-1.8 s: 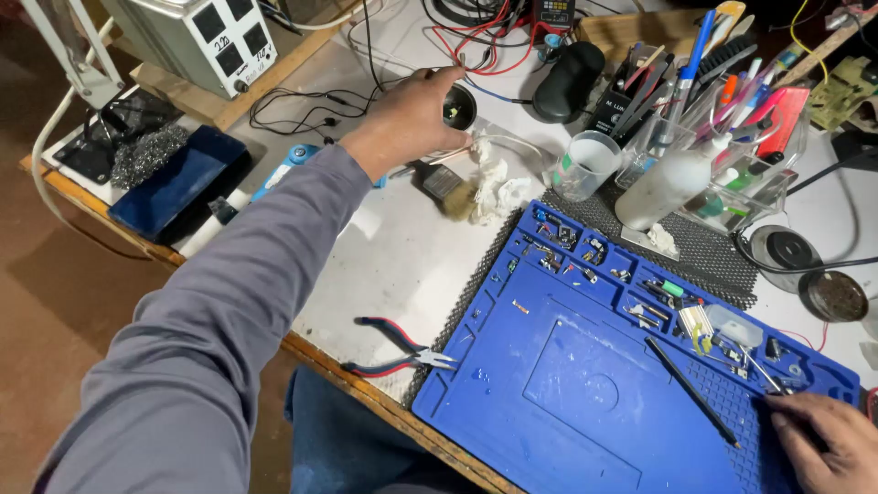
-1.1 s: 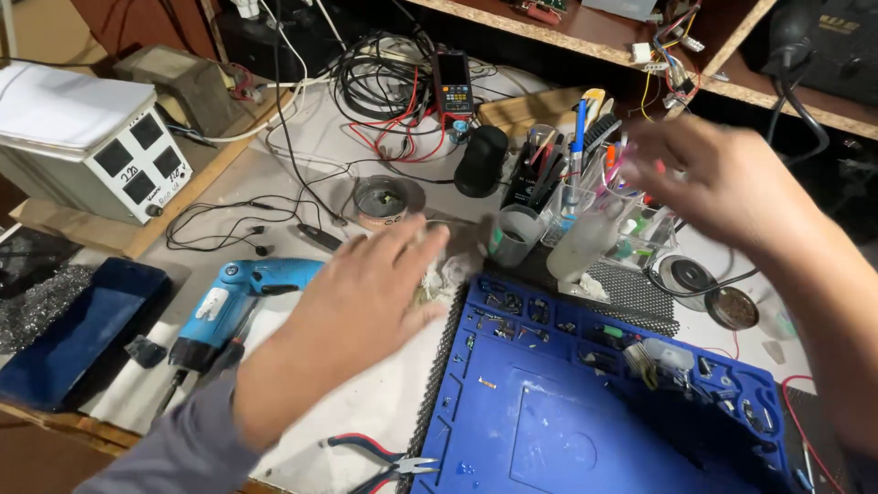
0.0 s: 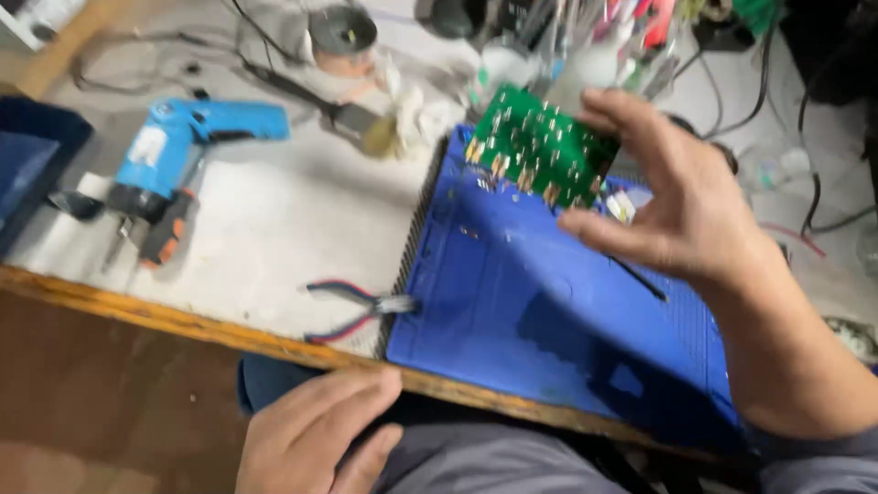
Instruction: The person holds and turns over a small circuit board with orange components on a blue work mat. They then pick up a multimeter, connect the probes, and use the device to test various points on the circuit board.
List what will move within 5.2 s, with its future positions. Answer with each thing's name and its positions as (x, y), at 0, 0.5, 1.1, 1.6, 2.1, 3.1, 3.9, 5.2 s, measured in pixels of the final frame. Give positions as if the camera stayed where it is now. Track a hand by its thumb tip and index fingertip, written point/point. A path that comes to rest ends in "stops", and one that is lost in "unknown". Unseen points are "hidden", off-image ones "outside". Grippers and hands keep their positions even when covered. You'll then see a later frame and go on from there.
small circuit board with orange components: (540, 145) (573, 334) (573, 328) (588, 330) (583, 324) (569, 318) (583, 334) (579, 323)
left hand: (389, 420)/(382, 382) (540, 371)/(534, 292) (522, 364)/(527, 288) (526, 368)/(532, 299) (507, 342)/(521, 316) (520, 311)/(513, 276) (550, 383)/(550, 290) (533, 364)/(526, 281)
right hand: (566, 212)/(596, 83) (592, 383)/(582, 286) (587, 372)/(596, 278) (595, 369)/(612, 271) (597, 360)/(608, 267) (598, 306)/(581, 276) (596, 299)/(575, 274) (603, 307)/(585, 272)

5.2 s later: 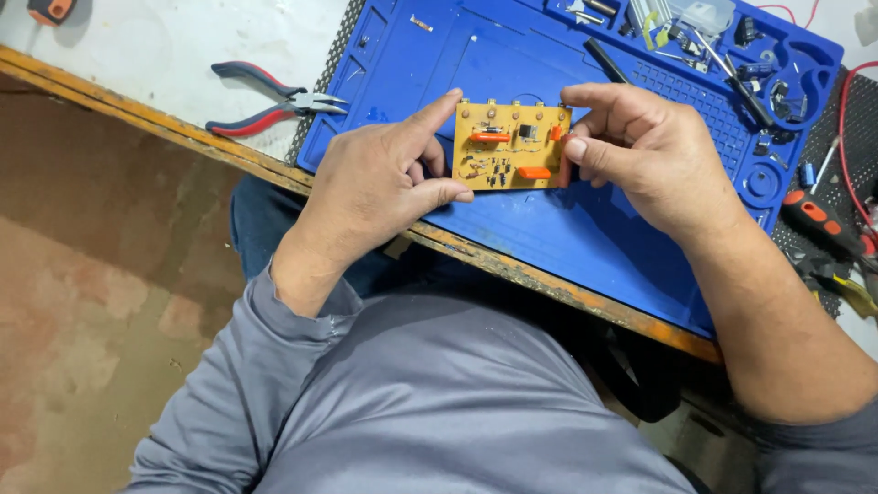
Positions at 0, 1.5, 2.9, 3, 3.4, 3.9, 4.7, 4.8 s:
left hand: (466, 199)/(459, 93) (475, 189)/(459, 93) (473, 149)/(450, 109) (474, 149)/(451, 114) (477, 153)/(450, 113) (481, 190)/(447, 102) (455, 173)/(457, 123) (455, 173)/(459, 124)
right hand: (571, 142)/(561, 98) (542, 182)/(545, 153) (551, 177)/(559, 129) (551, 173)/(559, 127) (552, 172)/(560, 125) (548, 180)/(557, 125) (548, 176)/(568, 66) (548, 174)/(567, 67)

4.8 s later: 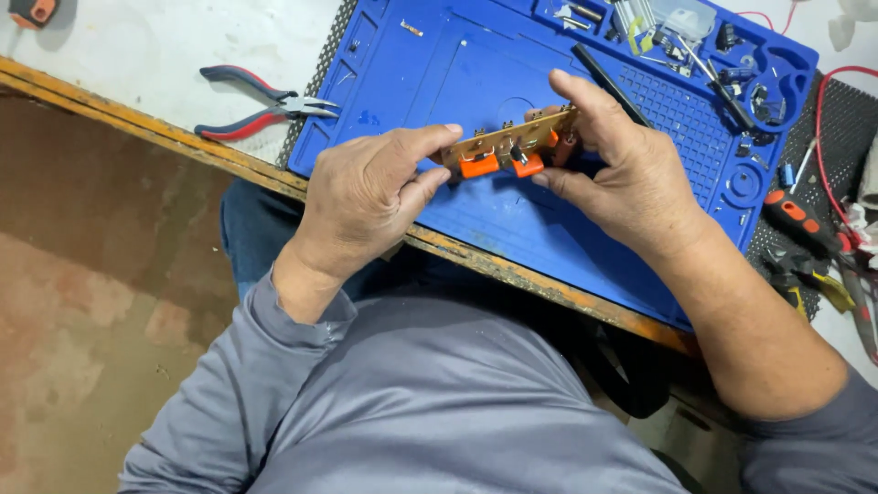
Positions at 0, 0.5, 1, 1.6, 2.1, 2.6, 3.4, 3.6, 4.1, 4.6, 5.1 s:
small circuit board with orange components: (508, 143) (513, 136) (513, 145) (514, 147) (515, 145) (499, 127) (499, 129) (506, 136) (506, 135) (508, 129) (508, 124)
left hand: (451, 172)/(455, 123) (453, 178)/(461, 127) (455, 179)/(466, 135) (454, 181)/(469, 142) (456, 183)/(465, 145) (446, 157)/(443, 106) (453, 185)/(449, 93) (464, 183)/(461, 107) (466, 169)/(455, 106) (453, 156)/(449, 93) (451, 153)/(452, 93)
right hand: (542, 174)/(563, 68) (538, 181)/(553, 87) (538, 177)/(552, 101) (539, 175)/(551, 105) (538, 175)/(550, 96) (542, 162)/(560, 69) (557, 137)/(565, 72) (564, 126)/(559, 82) (569, 122)/(560, 85) (567, 128)/(562, 83) (565, 136)/(568, 80)

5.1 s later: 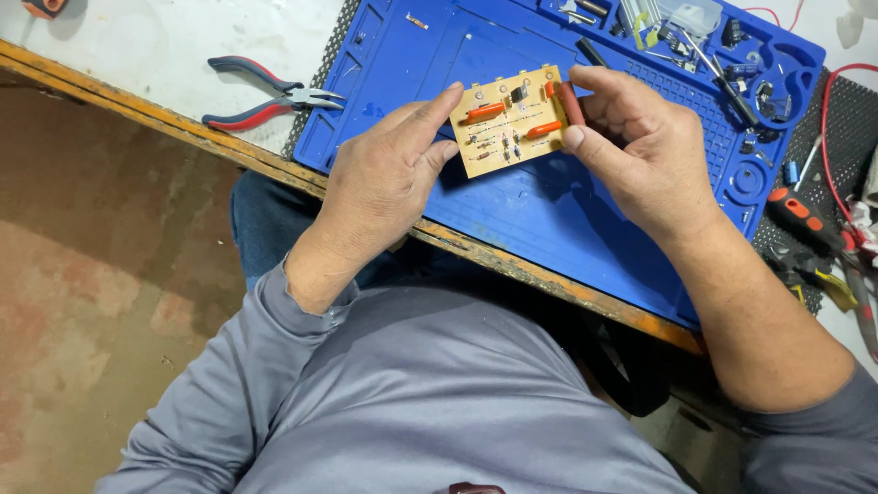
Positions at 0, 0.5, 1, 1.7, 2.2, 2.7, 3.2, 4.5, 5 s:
small circuit board with orange components: (512, 121) (512, 119) (513, 118) (515, 117) (514, 121) (525, 127) (517, 148) (510, 143) (507, 144)
left hand: (456, 149)/(456, 89) (453, 151)/(460, 87) (452, 151)/(462, 84) (455, 149)/(461, 84) (458, 144)/(458, 87) (458, 139)/(453, 132) (458, 143)/(420, 170) (452, 152)/(438, 164) (449, 152)/(438, 161)
right hand: (568, 133)/(571, 77) (562, 141)/(571, 71) (559, 147)/(573, 68) (565, 138)/(577, 69) (572, 124)/(577, 72) (580, 132)/(574, 94) (583, 130)/(571, 143) (580, 116)/(570, 154) (581, 115)/(567, 158)

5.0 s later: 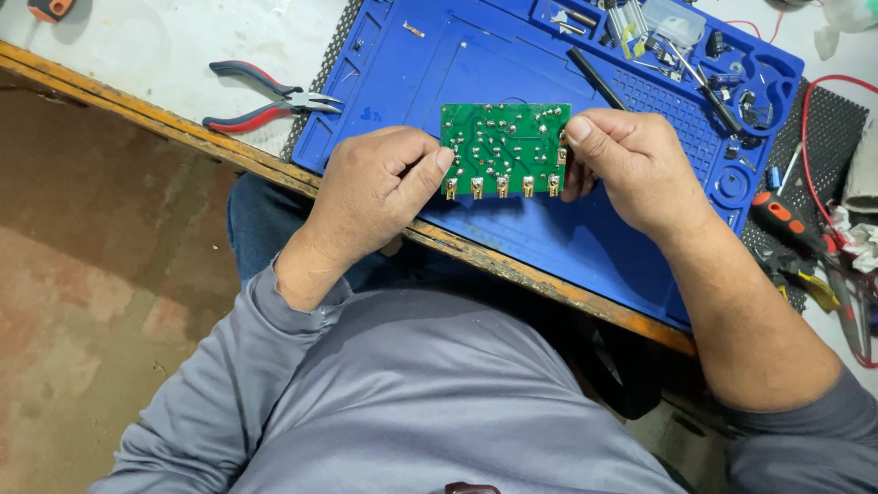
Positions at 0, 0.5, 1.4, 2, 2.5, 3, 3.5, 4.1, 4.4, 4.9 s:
small circuit board with orange components: (503, 150) (500, 152) (495, 147) (495, 147) (500, 128) (478, 128) (467, 123) (464, 113) (476, 113) (502, 123)
left hand: (448, 156)/(437, 166) (446, 154)/(426, 173) (442, 145)/(410, 175) (441, 145)/(415, 171) (437, 125)/(430, 133) (395, 111)/(435, 67) (433, 124)/(430, 80) (478, 178)/(467, 159) (462, 172)/(459, 154) (454, 192)/(456, 174)
right hand: (574, 123)/(561, 164) (574, 123)/(560, 168) (566, 139)/(546, 162) (555, 161)/(533, 149) (552, 156)/(542, 132) (555, 140)/(553, 117) (526, 150)/(521, 119) (541, 135)/(544, 110) (524, 163)/(525, 123) (517, 187)/(525, 148)

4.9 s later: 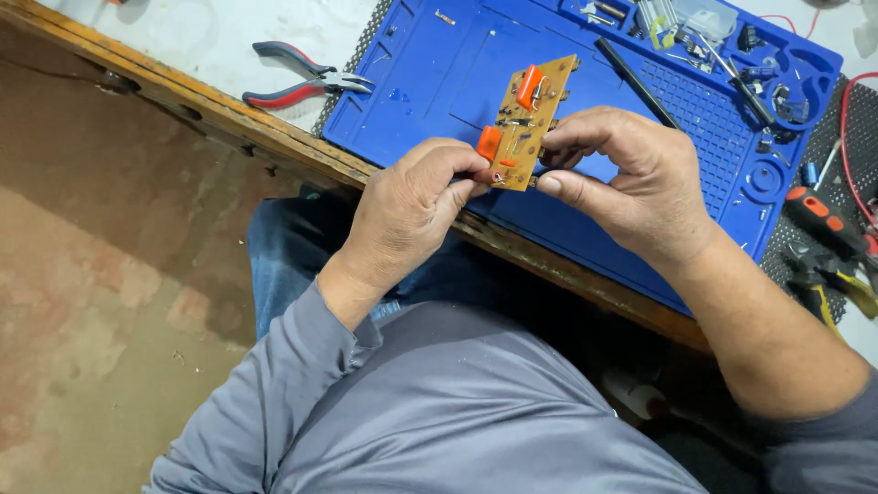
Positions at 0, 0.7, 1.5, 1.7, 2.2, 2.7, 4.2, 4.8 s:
small circuit board with orange components: (527, 123) (523, 126) (493, 102) stops
red and grey handled pliers: (311, 80) (311, 80) (311, 80) (311, 80) (311, 80) (300, 98) outside outside
left hand: (480, 187)/(482, 169) (472, 190)/(482, 166) (496, 159)/(492, 138) (497, 157)/(491, 126) (491, 158)/(490, 119) (349, 127)/(326, 65) (343, 22)/outside (230, 19)/outside
right hand: (540, 182)/(548, 145) (531, 212)/(536, 159) (547, 149)/(545, 118) (543, 157)/(537, 126) (549, 152)/(546, 121) (566, 154)/(565, 122) (564, 133)/(561, 106) (558, 76)/(554, 46)

